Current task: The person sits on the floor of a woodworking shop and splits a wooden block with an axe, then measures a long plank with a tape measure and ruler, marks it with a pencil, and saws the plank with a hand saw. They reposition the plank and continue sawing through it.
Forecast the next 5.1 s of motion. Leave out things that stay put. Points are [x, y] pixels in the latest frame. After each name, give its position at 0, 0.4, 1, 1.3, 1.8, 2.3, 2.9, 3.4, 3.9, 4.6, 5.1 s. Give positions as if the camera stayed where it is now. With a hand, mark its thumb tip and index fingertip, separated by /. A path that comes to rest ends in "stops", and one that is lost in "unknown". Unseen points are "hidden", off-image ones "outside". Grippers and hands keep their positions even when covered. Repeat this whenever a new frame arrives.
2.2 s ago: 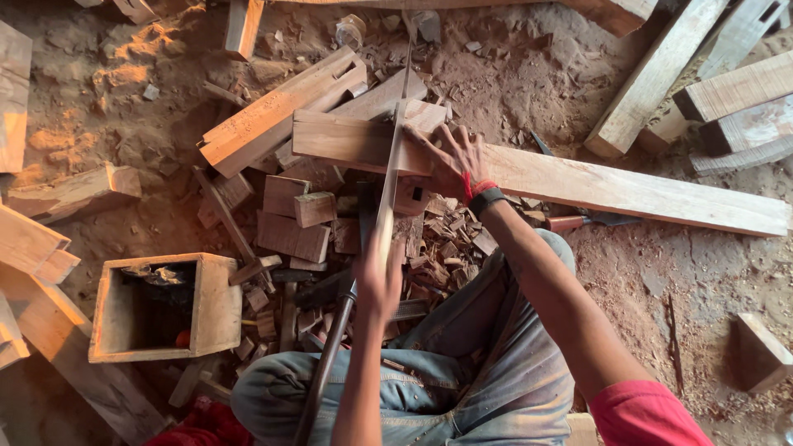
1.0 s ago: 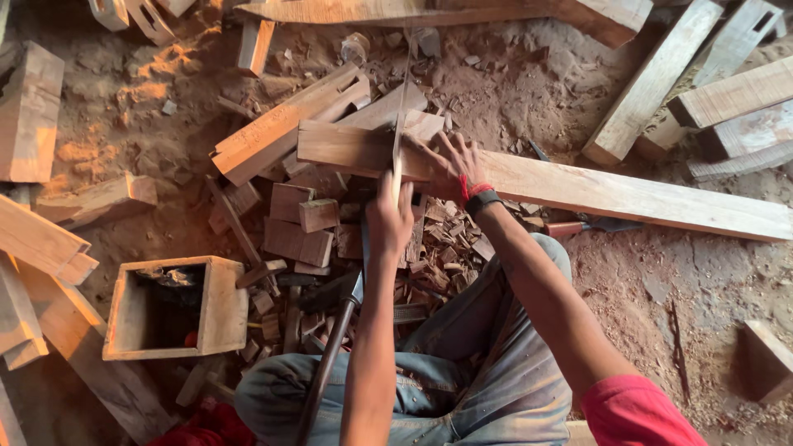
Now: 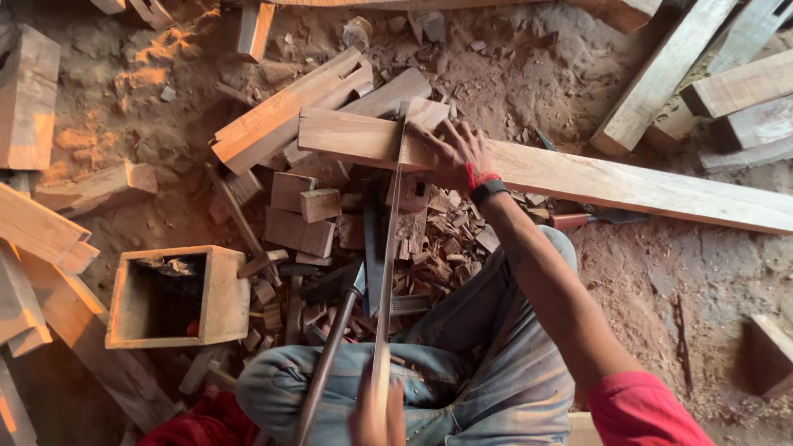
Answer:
hand saw with wooden handle: [388, 279] [404, 104] [393, 201] [400, 134] [398, 144] [382, 296] [382, 285] [404, 120] [398, 143] [400, 135] [387, 291]
left hand: [393, 353]/[384, 330] [412, 174]/[401, 155] [401, 271]/[390, 249] [406, 217]/[395, 195] [403, 227]/[397, 217] [380, 382]/[369, 360] [388, 361]/[377, 340] [408, 217]/[398, 200] [402, 231]/[396, 219] [405, 220]/[397, 201] [388, 365]/[376, 344]

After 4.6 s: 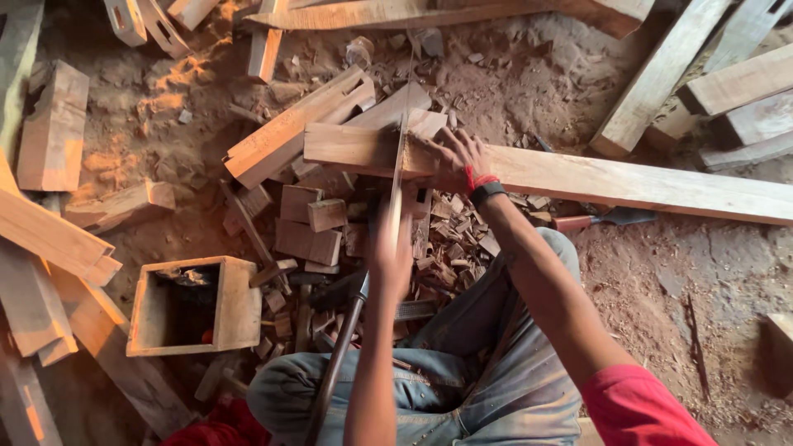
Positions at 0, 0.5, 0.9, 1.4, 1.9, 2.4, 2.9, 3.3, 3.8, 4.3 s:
hand saw with wooden handle: [401, 146] [395, 299] [406, 133] [405, 175] [398, 292] [402, 224] [398, 284] [409, 127] [395, 289] [362, 307]
long wooden plank: [555, 175] [554, 171] [554, 168] [556, 168] [556, 170] [558, 170] [557, 169] [556, 171] [556, 167] [573, 154]
left hand: [410, 227]/[401, 210] [398, 373]/[386, 353] [417, 208]/[407, 186] [415, 248]/[401, 228] [404, 390]/[393, 370] [413, 298]/[400, 272] [401, 406]/[385, 383] [417, 211]/[405, 192] [400, 400]/[378, 370] [385, 416]/[362, 394]
right hand: [414, 186]/[418, 133] [417, 184]/[417, 136] [420, 177]/[420, 127] [418, 180]/[418, 128] [418, 182]/[418, 130] [421, 187]/[422, 134] [416, 185]/[417, 129] [416, 186]/[419, 134] [419, 181]/[416, 122] [431, 154]/[424, 116]

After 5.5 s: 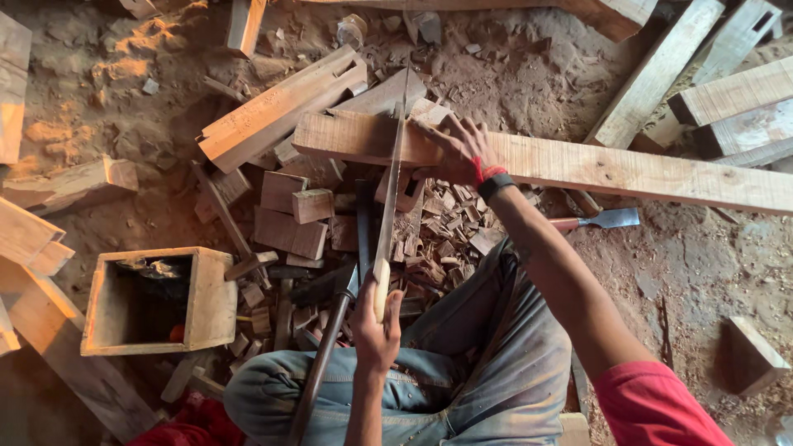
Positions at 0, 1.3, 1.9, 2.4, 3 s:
hand saw with wooden handle: [393, 180] [395, 164] [396, 152] [399, 100] [395, 157]
left hand: [398, 293]/[378, 271] [403, 261]/[391, 243] [403, 247]/[388, 222] [404, 190]/[388, 175] [402, 250]/[390, 229]

